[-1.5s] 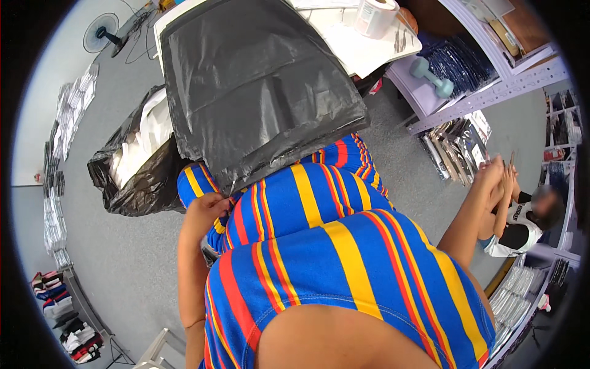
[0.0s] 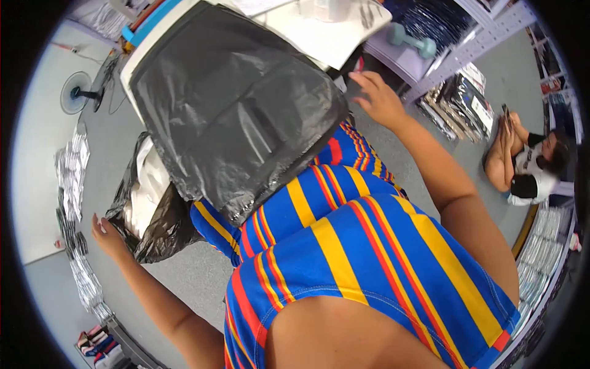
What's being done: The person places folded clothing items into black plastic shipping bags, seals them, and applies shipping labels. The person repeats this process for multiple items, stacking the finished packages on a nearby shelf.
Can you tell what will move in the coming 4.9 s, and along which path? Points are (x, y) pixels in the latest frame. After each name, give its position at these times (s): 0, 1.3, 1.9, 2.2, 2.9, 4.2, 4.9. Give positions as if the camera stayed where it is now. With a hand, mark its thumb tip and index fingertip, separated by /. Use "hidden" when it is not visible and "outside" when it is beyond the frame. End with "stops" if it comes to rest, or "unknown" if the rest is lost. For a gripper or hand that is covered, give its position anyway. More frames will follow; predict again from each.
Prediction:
white packing slip sticker: (318, 42) (320, 35) (249, 149) (243, 171) (201, 224) (266, 127) (234, 147)
barcode shipping label: hidden hidden hidden hidden hidden (228, 259) (228, 240)
left hand: (109, 224)/(101, 219) (190, 208)/(193, 200) (236, 178)/(245, 168) (224, 204)/(236, 191) (182, 265)/(186, 239) (250, 252)/(237, 240) (236, 228)/(221, 220)
right hand: (357, 99)/(349, 76) (368, 51)/(355, 38) (305, 117)/(293, 97) (274, 142)/(270, 129) (245, 176)/(239, 152) (287, 107)/(288, 99) (258, 217)/(212, 187)

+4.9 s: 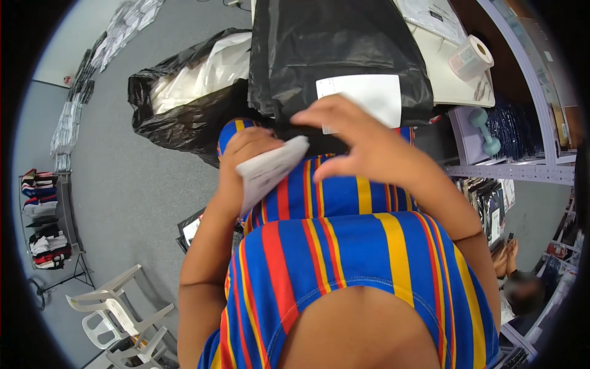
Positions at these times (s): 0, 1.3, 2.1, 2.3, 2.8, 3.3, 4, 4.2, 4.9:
black plastic mailer bag: (343, 55) (343, 49) (362, 16) (342, 4) (339, 19) (342, 15) stops
barcode shipping label: (267, 171) (474, 51) (522, 38) (500, 6) outside outside outside stops
left hand: (281, 165)/(278, 147) (325, 149)/(345, 111) outside outside outside outside (455, 42)/(463, 33) (465, 53)/(478, 52) (465, 63)/(474, 57)
right hand: (327, 168)/(313, 111) (503, 94)/(505, 94) (533, 85)/(533, 77) outside/(472, 0) outside outside (475, 78)/(481, 78) (475, 78)/(481, 73) (464, 72)/(477, 74)

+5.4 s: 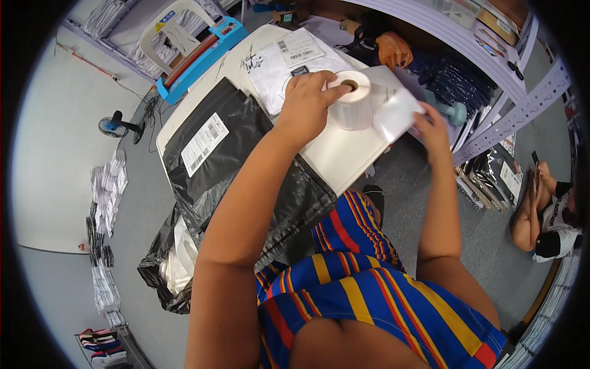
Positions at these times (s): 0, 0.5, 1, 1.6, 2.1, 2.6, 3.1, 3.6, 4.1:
black plastic mailer bag: (226, 161) (226, 161) (228, 162) (178, 186) outside hidden hidden hidden hidden
barcode shipping label: (205, 144) (205, 144) (203, 144) (159, 155) (225, 366) hidden hidden hidden hidden
red fragile sticker: (396, 114) (234, 101) (237, 112) (195, 117) outside hidden hidden hidden hidden
white packing slip sticker: hidden hidden hidden hidden hidden hidden (252, 112) (369, 145) (351, 154)
left hand: (325, 102)/(347, 86) (204, 128)/(208, 111) (191, 183)/(174, 181) (141, 201)/(139, 190) outside (223, 257)/(212, 239) (234, 218)/(223, 199) (230, 212)/(220, 194) (226, 221)/(218, 209)
right hand: (417, 114)/(420, 104) (260, 106)/(248, 99) (252, 112)/(244, 113) (230, 96)/(229, 80) (251, 124)/(245, 110) (299, 68)/(300, 47) (282, 81)/(279, 64) (390, 133)/(389, 123) (265, 93)/(273, 71)

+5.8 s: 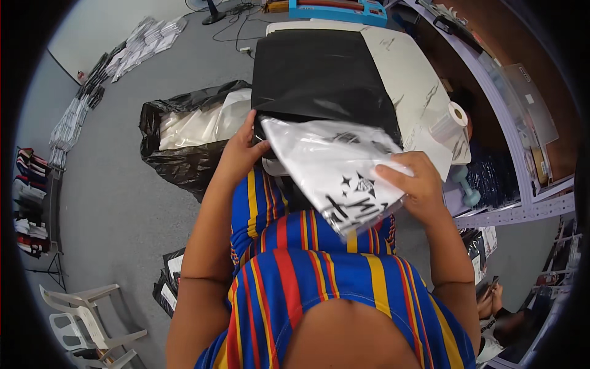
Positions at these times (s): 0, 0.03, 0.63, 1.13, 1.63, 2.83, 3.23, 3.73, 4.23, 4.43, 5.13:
black plastic mailer bag: (318, 81) (318, 80) (317, 100) (323, 134) (345, 86) (334, 138) (332, 133) (333, 138) stops
folded white T-shirt in clear wrap: (339, 171) (343, 169) (328, 198) (333, 221) hidden hidden hidden hidden hidden hidden hidden
clear adhesive liner strip: hidden hidden hidden hidden hidden hidden (304, 196) (302, 156) (298, 99) hidden hidden
left hand: (272, 147)/(258, 116) (273, 148)/(260, 116) (265, 188)/(252, 167) (258, 225)/(265, 217) outside (275, 215)/(273, 215) (271, 215)/(266, 218) (294, 183)/(303, 166) (216, 90)/(219, 85) (170, 147)/(164, 146) (268, 195)/(276, 189)
right hand: (392, 182)/(378, 169) (398, 180)/(383, 167) (396, 153)/(401, 154) (408, 214)/(400, 205) (517, 19)/(501, 4) (289, 214)/(288, 203) (333, 180)/(336, 179) (487, 198)/(488, 193) (367, 164)/(371, 148) (429, 156)/(429, 145) (407, 190)/(400, 181)

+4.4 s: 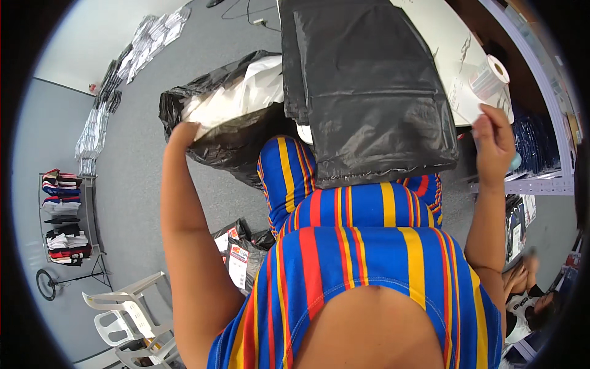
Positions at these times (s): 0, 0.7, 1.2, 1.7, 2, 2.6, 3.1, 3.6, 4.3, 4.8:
black plastic mailer bag: (371, 97) (375, 102) (373, 87) (372, 74) stops
white packing slip sticker: (468, 103) (468, 103) (468, 103) (472, 118) (403, 140) (359, 159) (406, 124) (381, 124) (391, 119) (391, 119)
barcode shipping label: hidden hidden hidden hidden hidden hidden (278, 191) (275, 186) (294, 174) (301, 171)
left hand: (200, 126)/(194, 126) (309, 163)/(318, 157) (309, 150)/(302, 151) (354, 118)/(372, 124) (368, 126)/(370, 129) (297, 146)/(319, 149) (270, 195)/(253, 176) (302, 191)/(313, 186) (305, 177)/(298, 159) (318, 161)/(316, 143)
right hand: (479, 118)/(478, 106) (453, 153)/(446, 143) (454, 138)/(457, 134) (488, 147)/(485, 131) (450, 163)/(449, 124) (401, 147)/(401, 150) (434, 124)/(434, 120) (405, 125)/(417, 108) (319, 172)/(319, 154) (321, 153)/(331, 149)

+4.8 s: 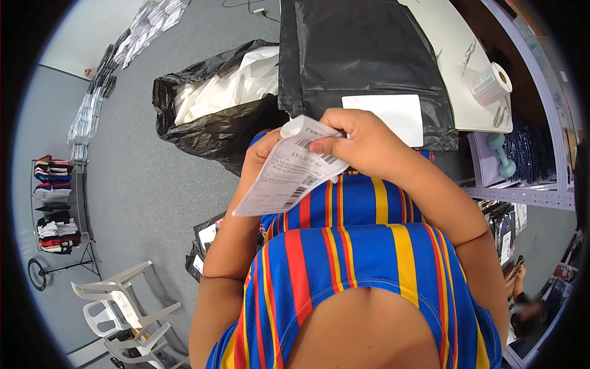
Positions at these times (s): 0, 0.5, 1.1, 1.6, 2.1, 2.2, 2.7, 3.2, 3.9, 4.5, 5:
black plastic mailer bag: (369, 69) (369, 69) (370, 70) (379, 83) (379, 58) (365, 71) (365, 71) (382, 58) stops
white packing slip sticker: (389, 117) (389, 117) (392, 116) (397, 135) hidden hidden hidden hidden hidden hidden hidden
barcode shipping label: (290, 168) (373, 84) (487, 79) (503, 85) (517, 65) (422, 11) (355, 27) (350, 47) (321, 43) stops
left hand: (309, 158)/(308, 140) (248, 109)/(249, 117) (363, 178)/(388, 148) (353, 169)/(373, 147) (345, 9)/(345, 6) (338, 17)/(340, 14) (339, 35)/(335, 33) (365, 42)/(361, 28) (492, 87)/(498, 79) (489, 85)/(493, 78) (486, 83)/(493, 80)
right hand: (313, 150)/(323, 146) (425, 77)/(429, 83) (510, 108)/(508, 107) (523, 116)/(519, 110) (509, 49)/(503, 41) (445, 6)/(440, 6) (385, 29)/(387, 33) (374, 40)/(379, 38) (489, 96)/(502, 96) (489, 95)/(492, 91) (492, 99)/(493, 96)

